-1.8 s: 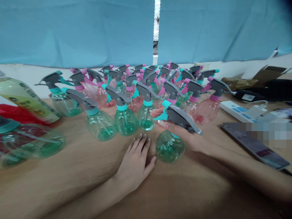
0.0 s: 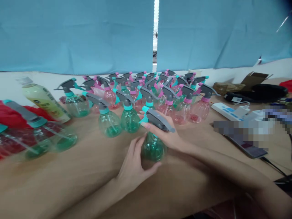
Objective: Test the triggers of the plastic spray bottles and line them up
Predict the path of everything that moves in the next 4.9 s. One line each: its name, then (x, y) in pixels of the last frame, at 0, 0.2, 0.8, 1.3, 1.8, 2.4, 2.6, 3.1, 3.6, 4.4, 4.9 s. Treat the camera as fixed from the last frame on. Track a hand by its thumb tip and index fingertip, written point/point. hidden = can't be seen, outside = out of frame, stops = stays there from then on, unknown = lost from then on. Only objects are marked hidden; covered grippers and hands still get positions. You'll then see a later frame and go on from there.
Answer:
green spray bottle with teal collar: (154, 140) (133, 149) (83, 144) (87, 127) (84, 126) stops
green spray bottle with teal collar: (108, 119) (108, 119) (108, 119) (107, 122) (108, 125) (124, 143) (134, 143) (167, 142) (172, 137) (169, 134) (169, 133)
left hand: (156, 159)/(147, 135) (141, 163)/(127, 141) (86, 157)/(69, 142) (88, 138)/(72, 128) (86, 135)/(68, 122) (131, 168)/(110, 137) (143, 160)/(125, 133) (176, 161)/(165, 132) (180, 156)/(168, 128) (156, 156)/(154, 138) (156, 156)/(153, 139)
right hand: (143, 126)/(144, 121) (109, 142)/(117, 135) (79, 135)/(88, 122) (89, 109)/(101, 98) (90, 110)/(102, 104) (106, 129)/(119, 123) (117, 133)/(134, 127) (164, 142)/(159, 121) (166, 123)/(162, 120) (160, 117)/(162, 124) (159, 119)/(155, 117)

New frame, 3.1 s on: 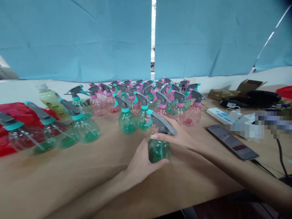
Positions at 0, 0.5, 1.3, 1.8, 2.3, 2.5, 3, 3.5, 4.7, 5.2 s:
green spray bottle with teal collar: (160, 143) (165, 139) (161, 135) stops
left hand: (166, 159)/(157, 132) (171, 156)/(161, 130) (149, 156)/(148, 139) stops
right hand: (152, 138)/(149, 121) (154, 122)/(152, 120) (150, 118)/(153, 124) (150, 120)/(147, 118) (148, 123)/(146, 117) (148, 125)/(146, 118) (150, 124)/(146, 118) stops

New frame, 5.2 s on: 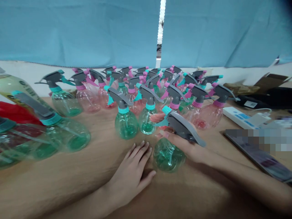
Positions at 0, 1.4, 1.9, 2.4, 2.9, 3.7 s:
right hand: (162, 133)/(156, 125) (161, 130)/(159, 132) (162, 129)/(161, 132) (163, 132)/(157, 123) (162, 132)/(156, 124) (163, 137)/(159, 133)

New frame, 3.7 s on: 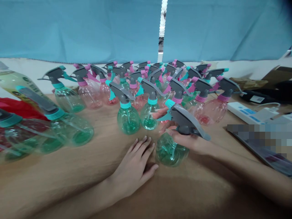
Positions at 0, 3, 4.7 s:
right hand: (165, 132)/(160, 128) (172, 134)/(166, 122) (165, 131)/(165, 119)

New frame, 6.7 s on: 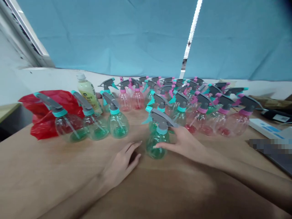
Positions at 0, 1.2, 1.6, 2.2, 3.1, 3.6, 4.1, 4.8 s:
green spray bottle with teal collar: (158, 137) (138, 117) (138, 114) stops
green spray bottle with teal collar: (160, 106) (160, 106) (160, 106) (158, 117) (195, 151) (216, 149) (202, 141) (207, 134)
left hand: (138, 154)/(142, 145) (136, 163)/(138, 148) (137, 161)/(140, 148) (139, 158)/(141, 148) (202, 175)/(187, 140) (222, 173)/(205, 137) (207, 164)/(192, 134) (185, 158)/(180, 139)
right hand: (155, 147)/(157, 132) (134, 125)/(142, 106) (160, 99)/(163, 94) (157, 102)/(161, 99) (203, 143)/(208, 139) (217, 139)/(212, 123) (202, 124)/(197, 120) (198, 121)/(197, 119)

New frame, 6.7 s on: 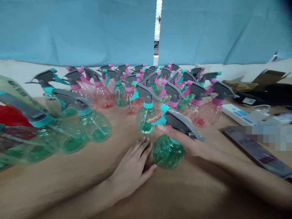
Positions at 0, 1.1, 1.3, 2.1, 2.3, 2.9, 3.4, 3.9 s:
right hand: (160, 131)/(158, 124) (160, 129)/(155, 123) (160, 130)/(155, 122) (159, 133)/(152, 123) (159, 133)/(153, 123) (159, 132)/(153, 124) (159, 128)/(158, 130) (161, 127)/(162, 134)

